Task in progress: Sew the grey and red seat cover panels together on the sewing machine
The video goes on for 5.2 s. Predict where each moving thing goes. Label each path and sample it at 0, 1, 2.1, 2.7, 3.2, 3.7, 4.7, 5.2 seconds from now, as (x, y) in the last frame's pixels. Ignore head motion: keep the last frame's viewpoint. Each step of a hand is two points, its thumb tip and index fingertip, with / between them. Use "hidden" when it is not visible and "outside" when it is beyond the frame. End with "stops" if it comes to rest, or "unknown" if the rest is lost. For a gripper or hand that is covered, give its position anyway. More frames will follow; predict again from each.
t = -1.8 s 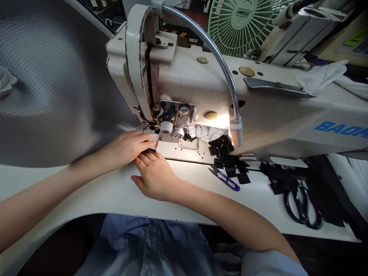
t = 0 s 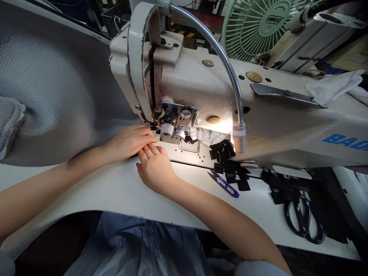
grey and red seat cover: (52, 92) (65, 73) (73, 64) outside hidden outside outside (6, 139)
left hand: (150, 140)/(156, 144) (150, 134)/(154, 138) (150, 128)/(154, 134) outside/(13, 159) unknown
right hand: (136, 162)/(139, 152) (158, 147)/(156, 143) (157, 146)/(154, 144) (133, 139)/(124, 124) unknown

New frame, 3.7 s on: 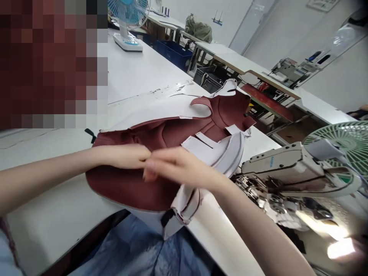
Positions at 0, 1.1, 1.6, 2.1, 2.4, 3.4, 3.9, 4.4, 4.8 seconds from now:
grey and red seat cover: (173, 153) (169, 146) (167, 144) (162, 155) (169, 156) (149, 154) (159, 159) (170, 164) (181, 165)
left hand: (152, 163)/(145, 166) (130, 128)/(129, 126) (120, 121)/(114, 121) (163, 213)/(179, 202) (161, 213)/(179, 212) (132, 134)/(122, 116) unknown
right hand: (146, 166)/(143, 180) (123, 187)/(113, 171) (130, 191)/(129, 177) (180, 234)/(179, 233) (194, 260)/(189, 254) (170, 233)/(169, 211) unknown

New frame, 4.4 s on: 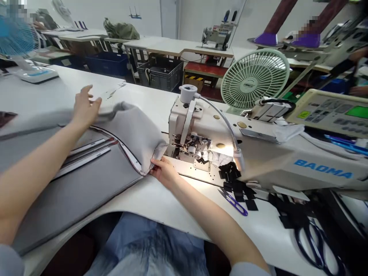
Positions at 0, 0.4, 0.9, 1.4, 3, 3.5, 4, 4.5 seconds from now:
grey and red seat cover: (81, 165) (89, 160) (86, 162) (78, 176) (118, 142) (117, 144) (112, 146) (111, 146)
left hand: (103, 95)/(95, 84) (150, 150)/(146, 152) (147, 142)/(156, 143) (146, 158)/(143, 163) (171, 145)/(173, 147) (161, 165)/(171, 160) (160, 163)/(164, 164) (165, 161)/(167, 162)
right hand: (149, 160)/(153, 159) (152, 156)/(155, 158) (139, 158)/(147, 160) (142, 167)/(146, 165) (172, 167)/(170, 173) (172, 163)/(170, 167) (208, 160)/(207, 158) (187, 171)/(183, 169)

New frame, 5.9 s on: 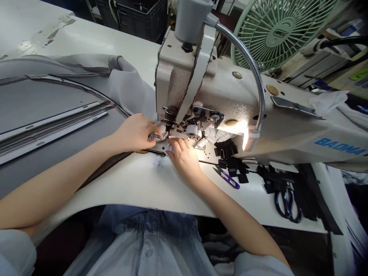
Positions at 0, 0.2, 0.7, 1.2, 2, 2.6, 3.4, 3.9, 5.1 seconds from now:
grey and red seat cover: (66, 123) (70, 121) (79, 125) (78, 125) (71, 125) (71, 124) (70, 122) (71, 125) (73, 121)
small white fabric tab: (168, 146) (167, 146) (167, 146) (168, 146) (167, 143) (169, 145) (168, 144) (167, 138) hidden
left hand: (152, 140)/(157, 138) (153, 135)/(158, 133) (157, 142)/(159, 141) (156, 143)/(163, 141) (155, 147)/(163, 145) (155, 148)/(163, 144) (156, 148)/(163, 146) (156, 148)/(163, 140) (156, 142)/(160, 142)
right hand: (167, 150)/(167, 141) (166, 153)/(166, 143) (163, 150)/(166, 140) (163, 151)/(168, 141) (172, 148)/(169, 147) (167, 150)/(170, 142) (175, 147)/(172, 148) (171, 147)/(165, 143) (175, 144)/(168, 136)

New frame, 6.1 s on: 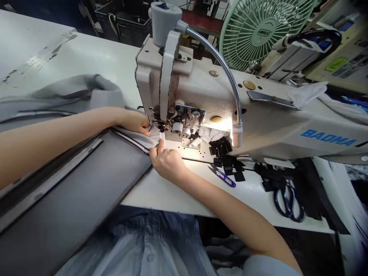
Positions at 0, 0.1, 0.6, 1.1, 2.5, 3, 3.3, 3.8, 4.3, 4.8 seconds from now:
grey and red seat cover: (66, 172) (66, 177) (72, 180) (69, 177) (66, 178) (68, 178) (67, 179) (71, 174) (72, 174) (79, 174)
left hand: (151, 130)/(141, 125) (150, 128)/(142, 124) (153, 144)/(156, 143) (155, 147)/(151, 146) (155, 151)/(154, 151) (154, 146)/(158, 143) unknown
right hand: (157, 152)/(156, 152) (157, 154)/(155, 150) (159, 159)/(153, 150) (166, 147)/(164, 145) (162, 143)/(163, 146) (163, 150)/(160, 148) (158, 161)/(158, 159) (160, 148)/(160, 147) (161, 149)/(158, 142) (160, 149)/(159, 144)

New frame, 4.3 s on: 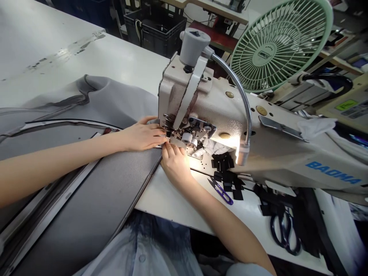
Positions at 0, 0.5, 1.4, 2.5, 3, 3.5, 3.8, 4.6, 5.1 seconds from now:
grey and red seat cover: (78, 165) (84, 166) (121, 140) hidden hidden (60, 209) (72, 173) (92, 165) (92, 162)
long white plastic strip with black edge: hidden hidden hidden outside hidden outside (148, 231) (135, 212) (134, 212)
right hand: (164, 154)/(162, 146) (164, 154)/(163, 149) (161, 156)/(161, 148) outside unknown

